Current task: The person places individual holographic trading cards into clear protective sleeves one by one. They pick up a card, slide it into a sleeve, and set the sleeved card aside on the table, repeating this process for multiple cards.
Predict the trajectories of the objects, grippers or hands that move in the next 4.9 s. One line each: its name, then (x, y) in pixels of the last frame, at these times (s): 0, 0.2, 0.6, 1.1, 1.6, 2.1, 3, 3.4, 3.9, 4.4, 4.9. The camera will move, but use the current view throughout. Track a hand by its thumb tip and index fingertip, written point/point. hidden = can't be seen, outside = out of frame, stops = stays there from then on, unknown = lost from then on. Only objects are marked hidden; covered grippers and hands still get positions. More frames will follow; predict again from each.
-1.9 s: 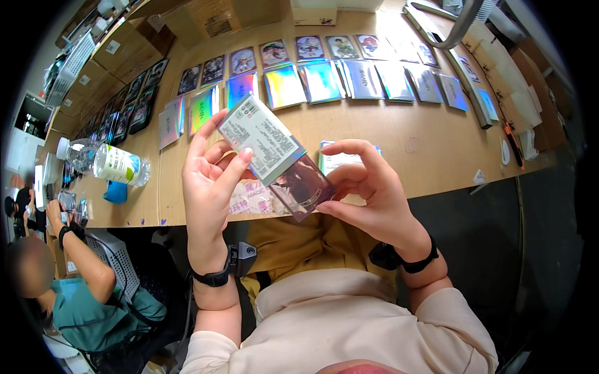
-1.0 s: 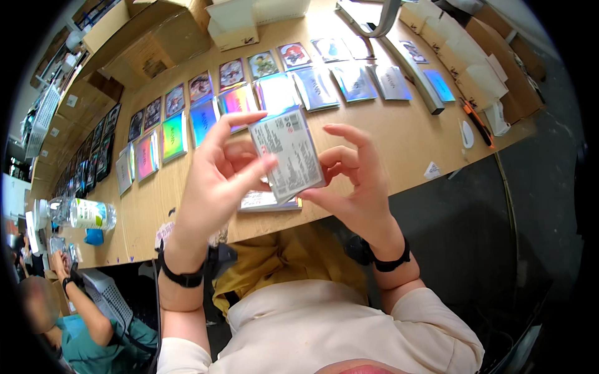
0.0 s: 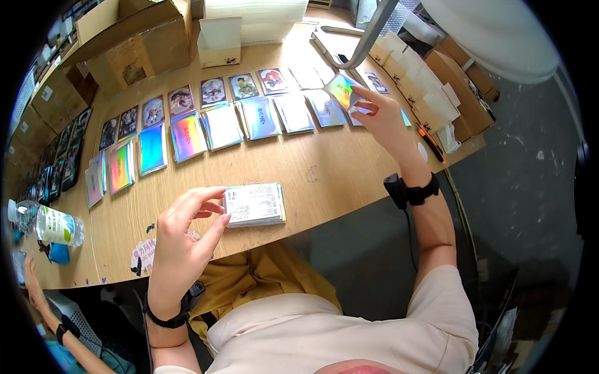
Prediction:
holographic foil card pouch: (343, 91) (329, 96) (325, 109) (315, 114) stops
holographic foil card pouch: (254, 203) (254, 203) (254, 203) (250, 203) (226, 210) (201, 219) (154, 248) (151, 255) (137, 259) (128, 268) (144, 262)
left hand: (225, 217)/(225, 191) (224, 223)/(223, 197) (222, 229)/(222, 205) (228, 239)/(225, 212) (225, 230)/(214, 189) (208, 235)/(184, 202) (177, 246)/(134, 222) (174, 246)/(130, 228) (168, 253)/(118, 252) (155, 253)/(110, 260) (176, 255)/(125, 239)
right hand: (353, 110)/(350, 89) (342, 107)/(339, 95) (339, 126)/(336, 112) (273, 222)/(254, 171) (247, 227)/(205, 168) (229, 220)/(225, 177) (167, 246)/(165, 232) (163, 252)/(161, 239) (161, 273)/(152, 249) (173, 280)/(158, 253) (167, 267)/(157, 252)

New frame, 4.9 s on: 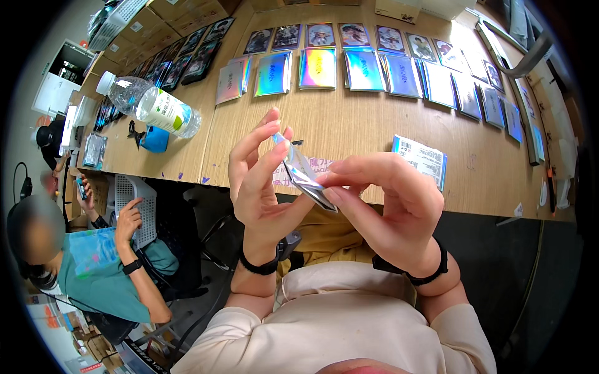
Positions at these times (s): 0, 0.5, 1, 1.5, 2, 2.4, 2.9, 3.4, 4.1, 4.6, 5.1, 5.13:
holographic foil card pouch: (303, 175) (317, 173) (318, 166) (308, 164) (315, 162) (318, 154) (313, 141) (330, 140) (310, 174) (314, 181) (309, 173) (310, 172)
left hand: (330, 181)/(287, 140) (326, 175)/(295, 131) (327, 172)/(298, 129) (309, 162)/(290, 143) (320, 166)/(292, 134) (325, 171)/(286, 124) (263, 158)/(267, 145) (286, 170)/(280, 148) (331, 174)/(294, 137) (336, 176)/(303, 144) (326, 165)/(291, 137) (326, 165)/(292, 137)
right hand: (331, 191)/(336, 169) (335, 179)/(343, 149) (344, 177)/(345, 160) (352, 174)/(348, 169) (344, 180)/(352, 174) (359, 175)/(365, 170) (369, 145)/(363, 144) (375, 133)/(366, 127) (329, 190)/(332, 179) (342, 181)/(342, 175) (350, 194)/(349, 179) (350, 194)/(351, 179)

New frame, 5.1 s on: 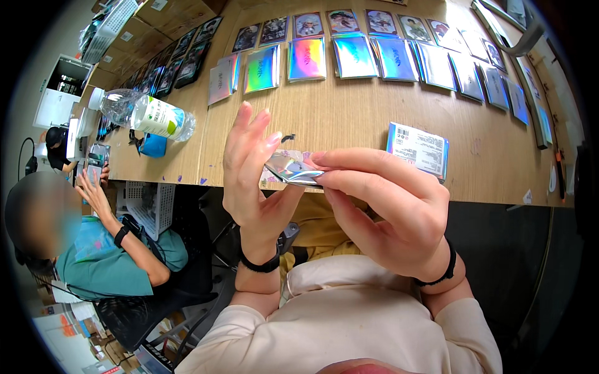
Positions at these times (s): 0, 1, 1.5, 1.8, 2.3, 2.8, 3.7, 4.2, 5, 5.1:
holographic foil card pouch: (294, 169) (284, 128) (285, 147) (292, 136) (311, 160) (289, 138) (284, 133) (299, 160) (317, 215) (330, 194)
white card insert: hidden (351, 124) (361, 144) (355, 143) (331, 167) (324, 134) (310, 130) (325, 147) (328, 159) (335, 157)
red illustrated trading card: hidden hidden hidden hidden hidden hidden (355, 129) (359, 136) (329, 113) (341, 121)
left hand: (315, 159)/(272, 134) (255, 151)/(242, 124) (298, 166)/(265, 131) (298, 148)/(244, 114) (326, 168)/(288, 126) (300, 147)/(287, 120) (290, 149)/(268, 110) (316, 170)/(298, 127) (288, 195)/(344, 166) (334, 205)/(328, 151)
right hand: (337, 190)/(334, 175) (374, 128)/(371, 131) (334, 158)/(347, 121) (338, 153)/(346, 138) (338, 172)/(329, 152) (345, 159)/(346, 147) (382, 130)/(372, 127) (386, 139)/(375, 128) (380, 144)/(383, 83) (381, 152)/(385, 85)

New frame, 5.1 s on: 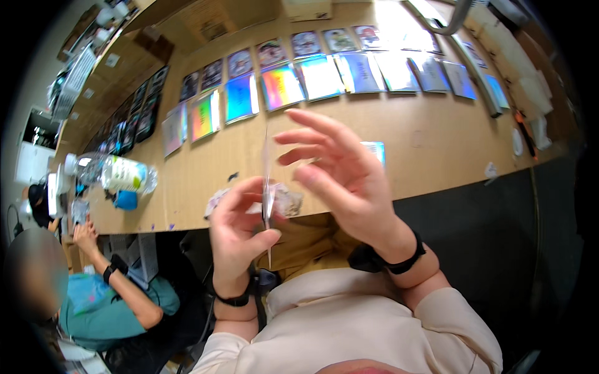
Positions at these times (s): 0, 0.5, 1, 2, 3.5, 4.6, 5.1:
holographic foil card pouch: (269, 220) (337, 170) (367, 155) (294, 113) (394, 68) outside outside
white card insert: (268, 187) (344, 138) (375, 118) hidden hidden hidden hidden
red illustrated trading card: (267, 154) (370, 114) (394, 93) hidden hidden hidden hidden
left hand: (271, 229)/(264, 182) (341, 179)/(313, 130) (346, 159)/(371, 160) (275, 95)/(333, 121) (157, 75)/(162, 62) (299, 49)/outside (289, 34)/outside
right hand: (299, 175)/(293, 113) (366, 143)/(387, 84) (395, 122)/(400, 72) (328, 113)/(310, 91) (413, 92)/(406, 87) outside (294, 0)/outside

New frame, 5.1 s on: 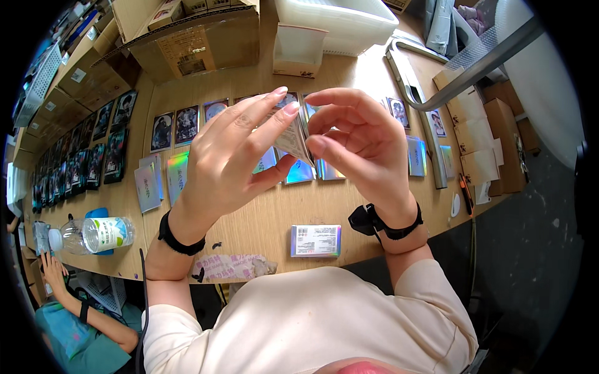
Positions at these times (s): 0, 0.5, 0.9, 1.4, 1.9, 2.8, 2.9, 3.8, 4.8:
holographic foil card pouch: (293, 136) (300, 131) (386, 133) (364, 152) (362, 160) stops
holographic foil card pouch: (315, 240) (315, 240) (315, 240) (315, 240) (315, 240) (265, 160) (258, 145) (276, 132) (260, 114)
left hand: (288, 153)/(296, 107) (288, 154)/(297, 108) (235, 118)/(230, 83) (202, 110)/(197, 90) (215, 114)/(214, 92) (258, 164)/(266, 136) (243, 147)/(250, 123) (272, 149)/(273, 100) (250, 132)/(258, 90)
right hand: (310, 142)/(310, 105) (302, 138)/(307, 123) (410, 148)/(402, 132) (375, 171)/(366, 159) (337, 238)/(329, 207) (309, 183)/(302, 120) (306, 155)/(299, 107) (298, 128)/(297, 117) (316, 108)/(319, 105)

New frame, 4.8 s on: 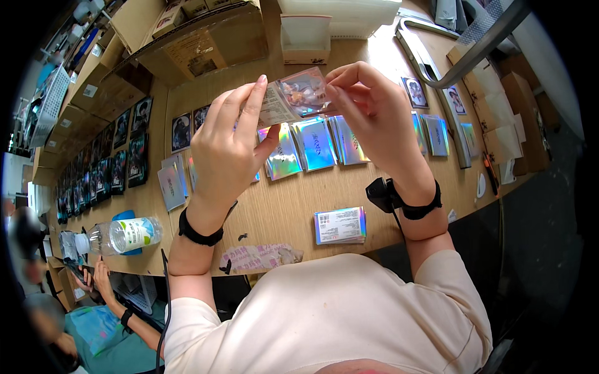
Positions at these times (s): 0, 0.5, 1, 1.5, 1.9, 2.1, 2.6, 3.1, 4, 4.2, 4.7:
holographic foil card pouch: (274, 105) (263, 106) (222, 89) (276, 28) (242, 52) (225, 75) (208, 77) (167, 79) (252, 95) (277, 108) (273, 77)
translucent illustrated trading card: (305, 92) (301, 97) (272, 137) (322, 59) (284, 91) (268, 111) (248, 117) (207, 101) (279, 145) hidden hidden
left hand: (265, 123)/(267, 81) (257, 122)/(256, 100) (215, 104)/(222, 107) (189, 83)/(149, 54) (194, 82)/(182, 53) (218, 91)/(199, 56) (204, 94)/(186, 53) (163, 92)/(144, 65) (243, 116)/(232, 64) (272, 134)/(255, 76) (187, 86)/(184, 63)
right hand: (326, 92)/(330, 90) (325, 102)/(326, 93) (304, 150)/(298, 107) (344, 73)/(337, 57) (312, 94)/(298, 86) (292, 115)/(281, 109) (287, 133)/(278, 101) (306, 116)/(300, 77) (289, 163)/(289, 50) (286, 155)/(294, 49) (292, 96)/(278, 81)

